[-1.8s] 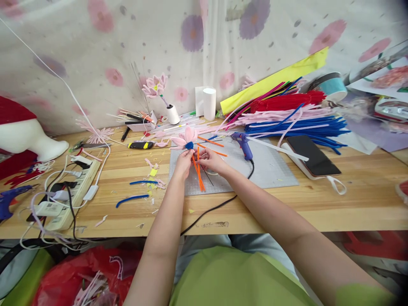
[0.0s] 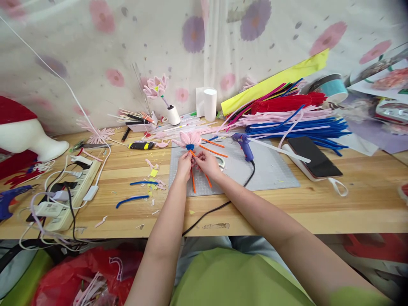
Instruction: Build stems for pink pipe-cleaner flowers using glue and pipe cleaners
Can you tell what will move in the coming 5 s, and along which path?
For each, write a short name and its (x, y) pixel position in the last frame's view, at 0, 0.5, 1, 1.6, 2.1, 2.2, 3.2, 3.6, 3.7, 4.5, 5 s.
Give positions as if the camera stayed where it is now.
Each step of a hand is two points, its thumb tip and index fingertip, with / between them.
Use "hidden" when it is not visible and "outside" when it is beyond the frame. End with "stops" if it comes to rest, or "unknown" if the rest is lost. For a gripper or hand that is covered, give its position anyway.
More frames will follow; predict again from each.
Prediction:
orange pipe cleaner: (204, 171) (199, 174) (190, 176) (187, 177) (184, 177) (185, 178) (186, 175) stops
blue hot glue gun: (244, 143) (244, 143) (244, 143) (242, 140) (229, 143) (223, 145) (207, 147) stops
left hand: (192, 151)/(195, 152) (194, 151)/(197, 152) (192, 150)/(195, 152) (189, 153)/(190, 157) (187, 155)/(187, 156) (187, 155)/(188, 157) (189, 160)/(189, 155) stops
right hand: (195, 159)/(196, 159) (195, 161)/(196, 164) (230, 163)/(235, 168) (238, 148)/(242, 147) (226, 149)/(227, 154) (219, 150)/(223, 157) (203, 154)/(211, 156) stops

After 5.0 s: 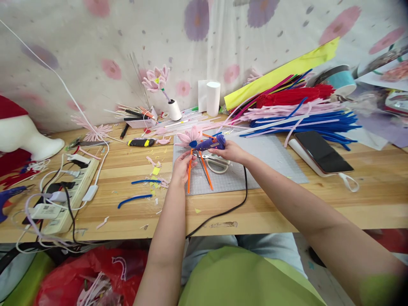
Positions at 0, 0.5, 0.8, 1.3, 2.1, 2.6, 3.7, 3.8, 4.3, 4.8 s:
orange pipe cleaner: (190, 172) (190, 172) (192, 171) (190, 171) (190, 170) (187, 167) (200, 171) (201, 172) stops
blue hot glue gun: (214, 143) (218, 139) (236, 135) (214, 145) (240, 132) (245, 136) (248, 139) stops
left hand: (193, 156)/(191, 152) (193, 156)/(191, 152) (193, 156)/(191, 154) (192, 155)/(191, 153) (192, 155)/(190, 153) (185, 150)/(180, 149) (197, 155)/(193, 153) (198, 155)/(194, 153) (201, 156)/(196, 154) (199, 155)/(196, 150)
right hand: (208, 151)/(214, 152) (212, 147)/(218, 149) (228, 141)/(234, 149) (208, 153)/(209, 150) (232, 137)/(235, 141) (239, 142)/(249, 139) (200, 152)/(201, 150) (200, 153)/(201, 151) (200, 154)/(200, 151) (200, 155)/(196, 153)

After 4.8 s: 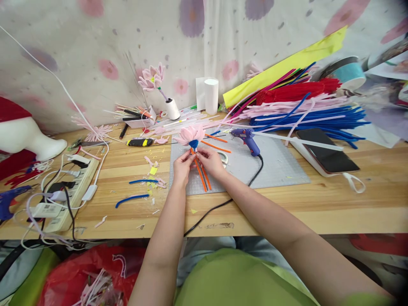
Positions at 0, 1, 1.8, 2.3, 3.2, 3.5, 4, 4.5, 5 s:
pink pipe-cleaner flower with blue base: (193, 141) (192, 142) (192, 143) (190, 143) (186, 145) (186, 145) (185, 145) (183, 145) (180, 146)
left hand: (196, 155)/(193, 149) (198, 155)/(196, 150) (194, 151)/(196, 153) (194, 152)/(194, 151) (194, 150)/(193, 151) (192, 148)/(193, 150) stops

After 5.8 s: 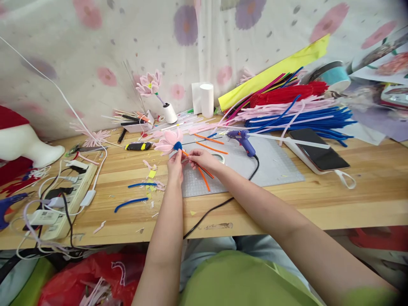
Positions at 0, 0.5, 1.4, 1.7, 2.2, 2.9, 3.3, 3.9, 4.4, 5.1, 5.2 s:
pink pipe-cleaner flower with blue base: (176, 144) (165, 148) (180, 148) (179, 148) (181, 149) stops
orange pipe cleaner: (203, 175) (202, 174) (199, 173) (199, 173) (200, 175) (200, 176) (187, 179) (190, 184) stops
blue hot glue gun: (242, 139) (242, 139) (242, 139) (242, 139) (242, 139) (242, 139) (243, 138) (223, 155) (218, 159) stops
left hand: (182, 149)/(184, 151) (172, 151)/(174, 152) (188, 155)/(188, 154) (187, 156)/(187, 153) (189, 155)/(189, 157) (194, 155)/(191, 156) (188, 154)/(186, 155) (193, 164)/(192, 165) (196, 164)/(195, 166) stops
right hand: (187, 158)/(188, 158) (191, 155)/(191, 158) (193, 164)/(195, 165) (192, 164)/(195, 165) (192, 165)/(196, 166) (203, 160)/(205, 161) (240, 145)/(248, 138) (216, 160)/(220, 162) (212, 166)/(211, 158) stops

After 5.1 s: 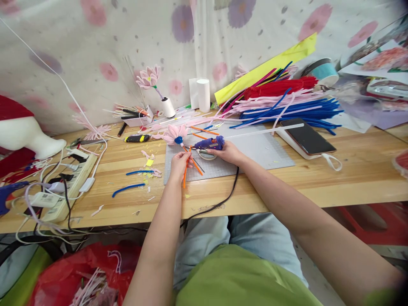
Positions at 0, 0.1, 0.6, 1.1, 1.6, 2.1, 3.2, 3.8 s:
orange pipe cleaner: (186, 170) (186, 170) (185, 170) (185, 169) (176, 162) (177, 163) (180, 165) (181, 165)
blue hot glue gun: (212, 144) (213, 142) (213, 141) (216, 139) (242, 126) (243, 130) stops
white-handled scissors: (205, 153) (205, 153) (205, 153) (205, 153) (205, 153) (203, 151) (265, 148) (267, 147)
left hand: (192, 152)/(191, 155) (193, 152)/(191, 155) (192, 152)/(191, 154) (190, 151)/(190, 153) (174, 148)/(176, 146) stops
right hand: (207, 151)/(207, 146) (207, 150)/(207, 145) (207, 150)/(208, 145) (210, 146)/(211, 142) (235, 133)/(243, 133) (207, 154)/(209, 148) (262, 146)/(269, 144) (185, 141)/(187, 142)

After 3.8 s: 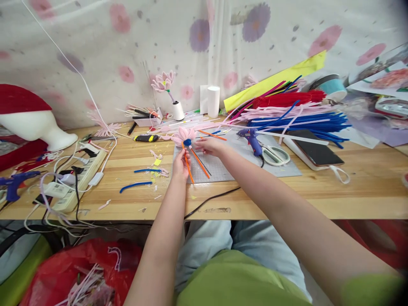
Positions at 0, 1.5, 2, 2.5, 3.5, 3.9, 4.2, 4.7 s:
pink pipe-cleaner flower with blue base: (186, 140) (204, 137) (204, 137) (205, 137) (205, 135) (203, 132) (201, 134) (201, 135)
orange pipe cleaner: (189, 167) (194, 168) (195, 169) (197, 168) (198, 168) (197, 174) (197, 169) (194, 174)
left hand: (184, 150)/(185, 148) (199, 153)/(198, 153) (199, 153)/(199, 153) (203, 152)/(203, 153) (204, 149)/(203, 152) (202, 147)/(203, 151) (203, 148)/(203, 150) (201, 148)/(200, 149)
right hand: (194, 144)/(196, 144) (201, 147)/(204, 143) (201, 147)/(203, 141) (202, 146)/(205, 141) (201, 146)/(204, 144) (198, 141)/(202, 143) (197, 144)/(200, 145) (197, 145)/(198, 144)

